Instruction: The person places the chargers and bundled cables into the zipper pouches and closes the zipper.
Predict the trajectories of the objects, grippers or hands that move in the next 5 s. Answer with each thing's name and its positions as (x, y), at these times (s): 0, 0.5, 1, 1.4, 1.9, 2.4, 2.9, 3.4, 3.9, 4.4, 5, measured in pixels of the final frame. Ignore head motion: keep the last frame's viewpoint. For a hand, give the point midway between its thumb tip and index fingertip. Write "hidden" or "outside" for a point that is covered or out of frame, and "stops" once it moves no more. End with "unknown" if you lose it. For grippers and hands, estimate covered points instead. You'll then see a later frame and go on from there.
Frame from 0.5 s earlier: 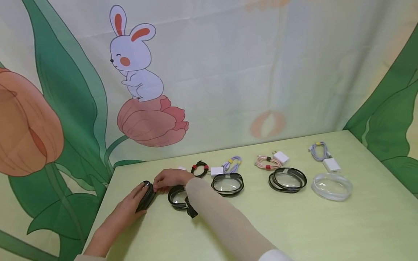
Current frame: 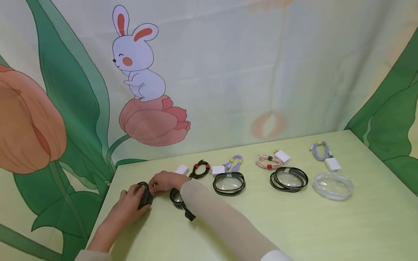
right hand: (154, 186) (155, 185) (158, 188) (156, 185) (161, 189) (161, 187) (161, 191) (158, 186) (156, 189) (165, 180) (176, 180)

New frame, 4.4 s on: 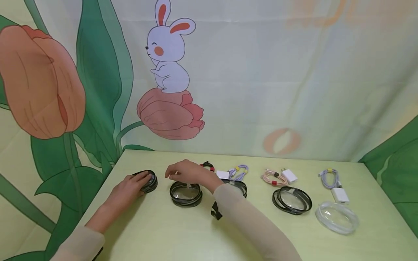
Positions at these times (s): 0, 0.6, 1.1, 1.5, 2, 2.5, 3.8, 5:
left hand: (150, 178) (150, 178) (161, 177) (176, 181) (184, 183) (188, 186) (186, 189) (191, 187)
right hand: (168, 173) (179, 175) (189, 172) (197, 170) (203, 165) (206, 165) (205, 167) (200, 166)

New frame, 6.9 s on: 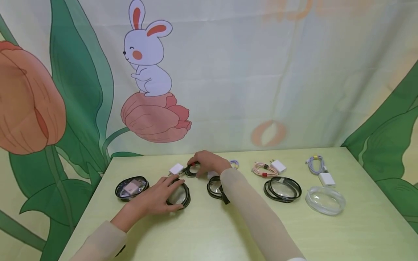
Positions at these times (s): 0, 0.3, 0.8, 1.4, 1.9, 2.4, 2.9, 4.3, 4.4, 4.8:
coiled black cable with red ties: (193, 169) (192, 165) (190, 166) (193, 171) (194, 176) (192, 183) (191, 184) (187, 185) (186, 185) (184, 188)
right hand: (190, 166) (188, 163) (187, 163) (190, 168) (192, 173) (188, 180) (188, 183) (187, 176) (187, 176) (183, 179)

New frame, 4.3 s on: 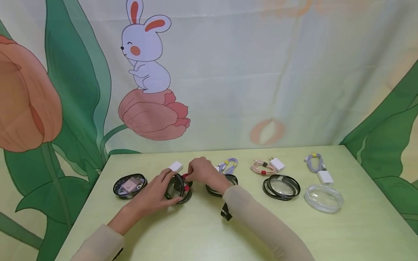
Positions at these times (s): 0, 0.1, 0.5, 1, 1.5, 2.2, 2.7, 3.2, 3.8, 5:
coiled black cable with red ties: (185, 183) (185, 183) (182, 186) (182, 188) (182, 187) (180, 189) stops
right hand: (186, 174) (185, 174) (182, 178) (182, 180) (181, 180) (180, 185) (179, 164) (175, 161) stops

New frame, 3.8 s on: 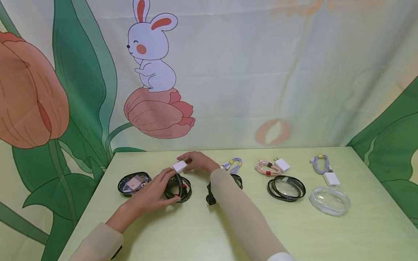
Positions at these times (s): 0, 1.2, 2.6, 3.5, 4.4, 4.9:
white charger plug: (180, 166) (178, 164) (188, 170) (188, 182) (181, 185) (182, 186)
right hand: (179, 161) (178, 161) (188, 167) (185, 176) (193, 166) (195, 166)

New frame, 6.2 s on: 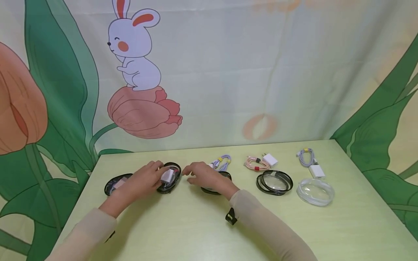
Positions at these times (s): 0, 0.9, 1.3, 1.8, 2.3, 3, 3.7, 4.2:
black-rimmed clear zipper pouch: (168, 178) (162, 179) stops
coiled black cable with red ties: (168, 180) (162, 176) (162, 177) (162, 177) (160, 176) hidden hidden hidden
left hand: (166, 170) (161, 177) (161, 178) (162, 178) (160, 177) (162, 172) stops
right hand: (183, 173) (176, 180) (176, 178) (177, 179) (174, 172) (174, 172) (174, 171) (175, 175)

